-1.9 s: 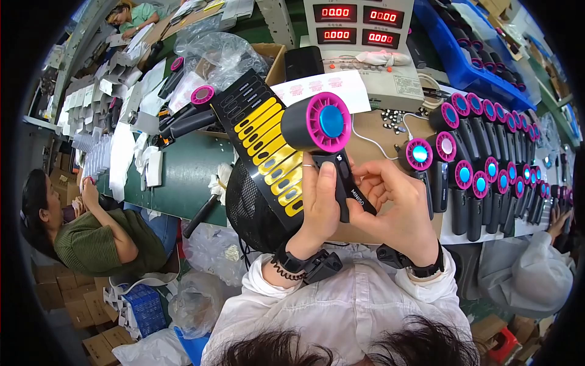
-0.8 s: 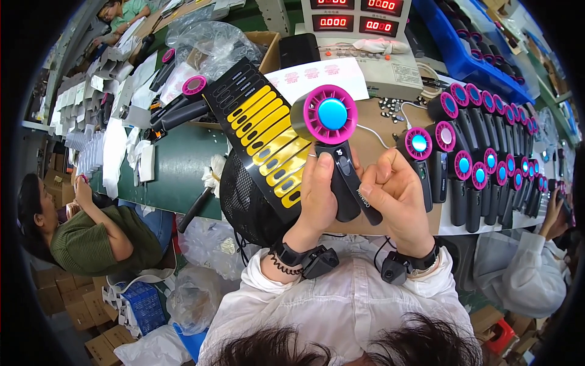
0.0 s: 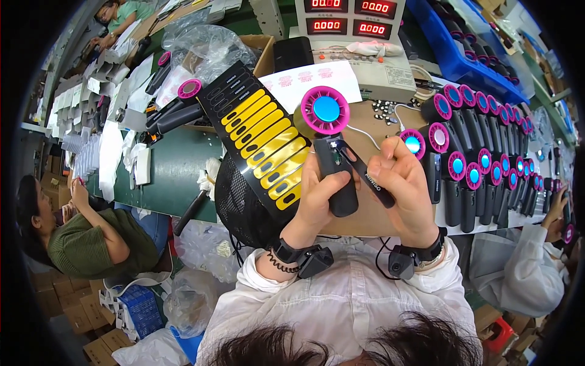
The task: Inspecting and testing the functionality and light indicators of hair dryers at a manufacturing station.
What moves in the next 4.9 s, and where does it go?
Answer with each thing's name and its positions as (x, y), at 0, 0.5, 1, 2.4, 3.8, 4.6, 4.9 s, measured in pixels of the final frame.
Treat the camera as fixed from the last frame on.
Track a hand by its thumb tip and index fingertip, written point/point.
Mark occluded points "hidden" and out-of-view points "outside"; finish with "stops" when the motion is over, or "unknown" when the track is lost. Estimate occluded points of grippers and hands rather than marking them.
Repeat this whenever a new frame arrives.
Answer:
black hair dryer with pink ring: (330, 139) (319, 138) (323, 139) (215, 164) (289, 158) (310, 151) (306, 152)
black MINISO label strip: (364, 174) (375, 163) (379, 167) (291, 149) hidden hidden hidden
small black oval switch button: (346, 157) (351, 151) (357, 151) (252, 163) (337, 172) (356, 170) (359, 170)
left hand: (345, 172)/(338, 137) (348, 154)/(335, 127) (354, 156)/(340, 133) (248, 168)/(230, 149) (331, 173)/(304, 151) (353, 175)/(329, 140) (354, 170)/(322, 136)
right hand: (376, 168)/(387, 155) (382, 160)/(385, 153) (383, 160)/(391, 154) (294, 147)/(291, 135) (351, 180)/(348, 165) (367, 177)/(364, 162) (366, 178)/(363, 164)

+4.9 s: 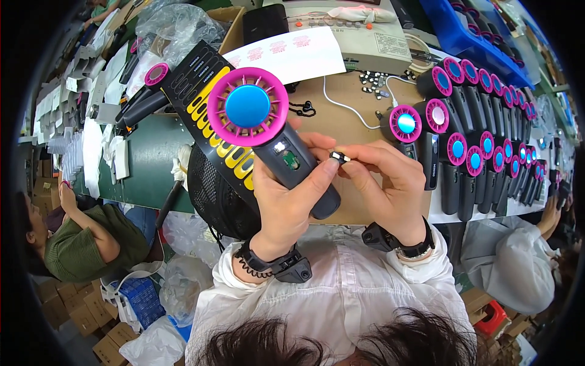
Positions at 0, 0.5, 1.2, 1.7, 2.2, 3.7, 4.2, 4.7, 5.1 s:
black hair dryer with pink ring: (271, 139) (275, 141) (302, 137) (308, 139) (309, 140) hidden (310, 143) stops
small black oval switch button: (339, 157) (340, 156) (362, 169) (366, 171) (367, 173) hidden (368, 179) stops
left hand: (332, 159)/(293, 118) (332, 160)/(295, 121) (354, 168)/(326, 127) (357, 171)/(332, 130) (358, 171)/(333, 131) unknown
right hand: (350, 166)/(345, 150) (351, 169)/(343, 151) (383, 176)/(381, 166) stops

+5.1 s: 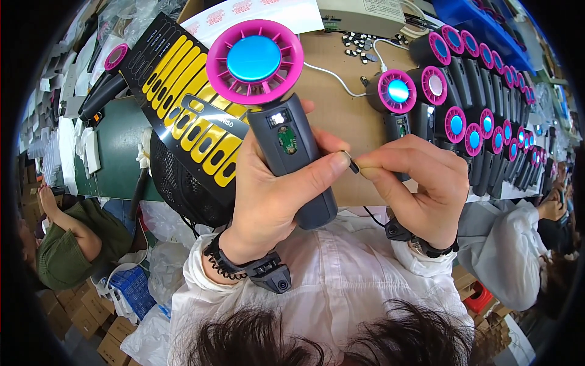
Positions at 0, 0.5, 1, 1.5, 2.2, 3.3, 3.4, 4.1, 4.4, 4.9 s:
black hair dryer with pink ring: (274, 115) (273, 116) (274, 115) (237, 122) (246, 115) (251, 111) (246, 113) (264, 111) (268, 110) (270, 110)
small black oval switch button: (352, 163) (353, 164) (353, 165) (302, 159) (313, 155) (313, 131) (308, 134) (323, 135) stops
left hand: (342, 161)/(307, 103) (344, 163)/(306, 101) (344, 163)/(306, 102) (295, 159)/(268, 108) (303, 151)/(275, 100) (302, 136)/(282, 98) (303, 139)/(284, 99) (314, 141)/(292, 101) (314, 138)/(297, 103) (315, 139)/(296, 105)
right hand: (378, 168)/(373, 159) (377, 169)/(371, 159) (376, 168)/(371, 158) (324, 175)/(326, 159) (321, 165)/(332, 151) (364, 117)/(368, 100) (386, 86)/(388, 71) (375, 76)/(379, 74) stops

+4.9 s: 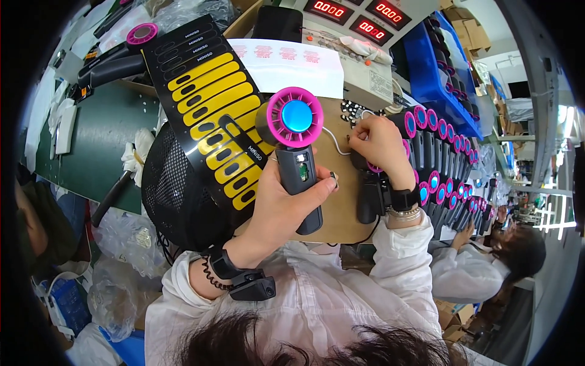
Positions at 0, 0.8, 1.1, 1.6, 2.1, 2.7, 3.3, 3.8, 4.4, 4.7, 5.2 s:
black hair dryer with pink ring: (294, 154) (306, 160) (303, 161) (318, 168) (325, 172) (324, 172) (323, 174) (323, 172) (326, 175) (322, 169) (311, 167)
small black oval switch button: (335, 180) (335, 181) (331, 183) (345, 202) (355, 212) (355, 211) (352, 214) (354, 213) (354, 217) (356, 206) (352, 199)
left hand: (330, 185)/(313, 154) (334, 186)/(319, 162) (331, 184)/(315, 161) (343, 201)/(332, 169) (353, 211)/(343, 173) (353, 212)/(341, 173) (352, 214)/(341, 175) (354, 214)/(341, 171) (354, 214)/(341, 171) (354, 204)/(340, 164) (349, 195)/(333, 161)
right hand: (357, 139)/(360, 137) (342, 177)/(346, 173) (341, 178)/(344, 175) (366, 199)/(371, 195) (367, 207)/(373, 205) (366, 208)/(371, 205) (364, 213)/(365, 206) (362, 218)/(369, 200) (350, 221)/(356, 205) (353, 211)/(356, 195) (345, 206)/(352, 188)

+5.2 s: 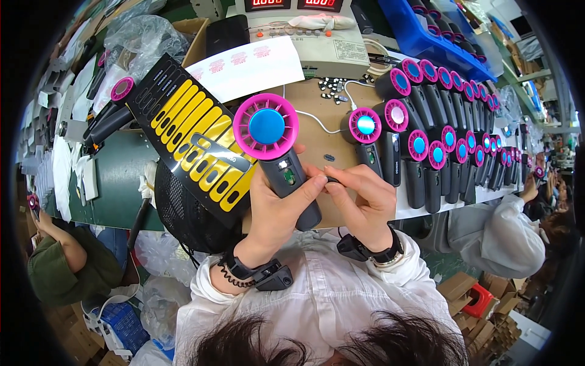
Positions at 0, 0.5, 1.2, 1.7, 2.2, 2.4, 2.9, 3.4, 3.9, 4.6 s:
black hair dryer with pink ring: (276, 157) (282, 156) (281, 156) (283, 153) (284, 149) (283, 150) (282, 149) (283, 149) (297, 149) (283, 148)
small black oval switch button: (332, 179) (332, 178) (336, 168) (342, 171) (308, 166) stops
left hand: (321, 176)/(300, 145) (322, 176)/(305, 147) (316, 173)/(306, 148) (294, 163)/(309, 148) (257, 162)/(306, 149) (258, 163)/(304, 149) (261, 164)/(306, 149) (262, 162)/(304, 148) (264, 152)/(311, 139) (259, 159)/(302, 145)
right hand: (331, 187)/(331, 168) (341, 186)/(343, 180) (345, 177)/(348, 172) (348, 182)/(352, 174) (318, 178)/(321, 169) (316, 178)/(319, 170) (316, 176)/(320, 168) (315, 176)/(315, 167) (329, 177)/(328, 158) (320, 176)/(322, 159)

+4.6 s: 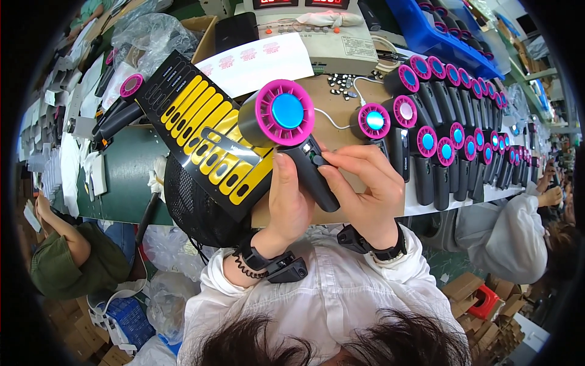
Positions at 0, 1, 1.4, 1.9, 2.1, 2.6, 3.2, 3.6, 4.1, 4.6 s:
black hair dryer with pink ring: (292, 142) (285, 144) (284, 144) (283, 145) (283, 146) (287, 143) (309, 143) stops
left hand: (269, 152)/(311, 139) (269, 161)/(307, 138) (268, 162)/(305, 138) (271, 165)/(306, 135) (271, 166)/(306, 135) (269, 159)/(306, 129) (274, 139)/(324, 137) (275, 139)/(326, 143) (278, 140)/(324, 142) (284, 136)/(329, 146)
right hand: (329, 169)/(331, 153) (323, 167)/(328, 153) (321, 167)/(325, 154) (321, 166)/(324, 154) (322, 165)/(325, 153) (327, 166)/(325, 153) (336, 167)/(327, 143) (333, 173)/(327, 149) (329, 173)/(329, 150) (332, 182)/(327, 148)

